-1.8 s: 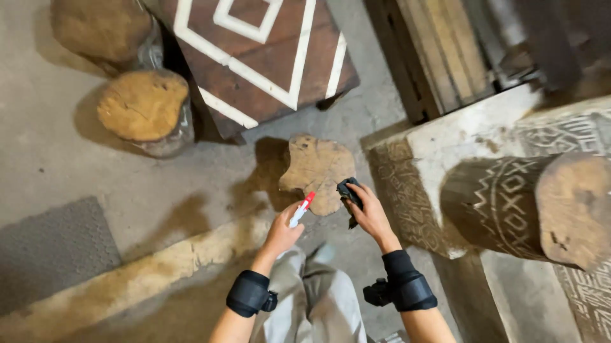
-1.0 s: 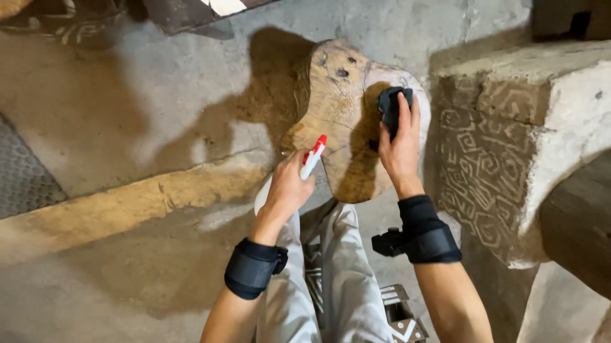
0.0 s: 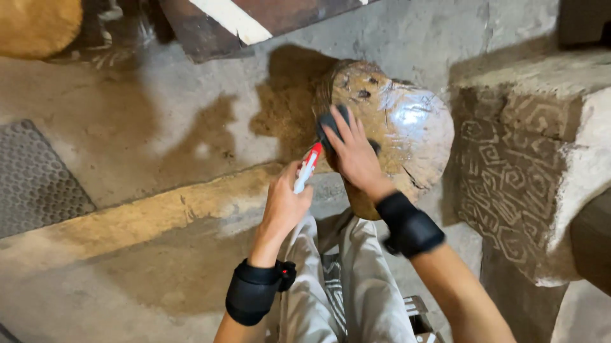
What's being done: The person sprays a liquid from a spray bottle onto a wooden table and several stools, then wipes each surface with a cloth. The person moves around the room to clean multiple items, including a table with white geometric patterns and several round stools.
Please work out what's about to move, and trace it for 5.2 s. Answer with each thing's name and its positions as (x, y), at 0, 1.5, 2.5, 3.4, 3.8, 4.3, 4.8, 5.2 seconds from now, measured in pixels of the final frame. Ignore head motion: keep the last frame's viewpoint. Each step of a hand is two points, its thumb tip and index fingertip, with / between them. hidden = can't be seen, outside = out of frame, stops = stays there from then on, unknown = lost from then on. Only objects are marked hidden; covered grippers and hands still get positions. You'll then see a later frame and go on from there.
white spray bottle with red nozzle: (302, 179) (311, 222) (337, 213) (356, 184) (318, 181) (293, 183) (267, 211) (284, 201)
dark grey and green cloth: (335, 129) (414, 162) (423, 184) (441, 106) (389, 137) (346, 145) (319, 175) (377, 79)
left hand: (305, 185)/(306, 167) (330, 224)/(330, 211) (352, 221)/(359, 197) (375, 183)/(381, 162) (324, 184)/(329, 161) (299, 185)/(304, 164) (269, 220)/(270, 198) (289, 203)/(290, 183)
right hand: (338, 150)/(326, 126) (404, 184)/(409, 159) (426, 206)/(415, 187) (429, 127)/(434, 96) (399, 160)/(386, 139) (346, 171)/(330, 150) (315, 197)/(306, 176) (373, 100)/(372, 68)

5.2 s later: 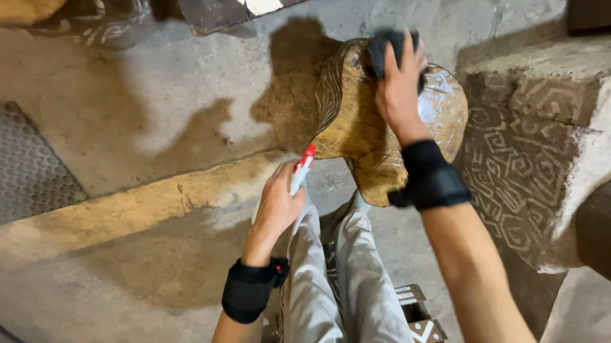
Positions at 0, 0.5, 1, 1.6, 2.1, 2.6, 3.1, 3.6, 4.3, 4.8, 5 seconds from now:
white spray bottle with red nozzle: (293, 181) (318, 182) (363, 201) (339, 201) (357, 196) (351, 186) (306, 165) (297, 186) (357, 193) (337, 210) (338, 205)
dark grey and green cloth: (393, 55) (449, 89) (429, 161) (408, 201) (443, 157) (424, 134) (367, 136) (341, 152) (437, 156) (377, 155) (436, 157)
left hand: (298, 184)/(299, 162) (336, 184)/(343, 157) (372, 206)/(375, 184) (343, 211)/(348, 188) (361, 206)/(365, 180) (353, 197)/(358, 170) (309, 176)/(314, 149) (299, 195)/(301, 170) (361, 202)/(364, 173) (341, 221)/(341, 195) (343, 217)/(342, 190)
right hand: (387, 79)/(389, 43) (436, 112)/(445, 84) (422, 188)/(414, 165) (412, 220)/(400, 210) (451, 179)/(448, 151) (423, 168)/(425, 138) (379, 162)/(372, 138) (357, 179)/(341, 163) (444, 183)/(436, 164) (375, 187)/(367, 165) (437, 184)/(434, 162)

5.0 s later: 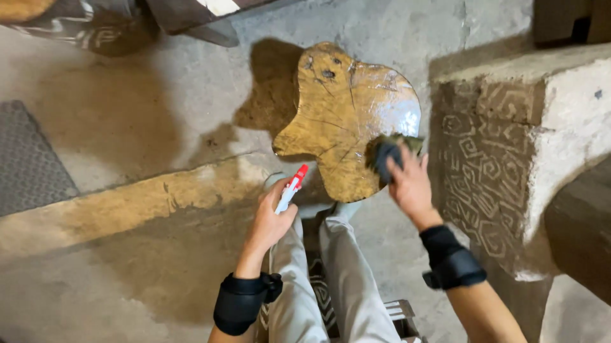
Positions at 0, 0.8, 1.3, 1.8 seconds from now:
white spray bottle with red nozzle: (287, 194) (261, 170) (253, 180) (226, 254)
dark grey and green cloth: (391, 155) (380, 81) (312, 139) (422, 131)
left hand: (292, 205)/(292, 180) (262, 179)/(266, 155) (255, 189)/(258, 167) (234, 255)/(230, 222)
right hand: (394, 182)/(389, 160) (365, 104)/(363, 73) (321, 166)/(306, 153) (433, 139)/(426, 128)

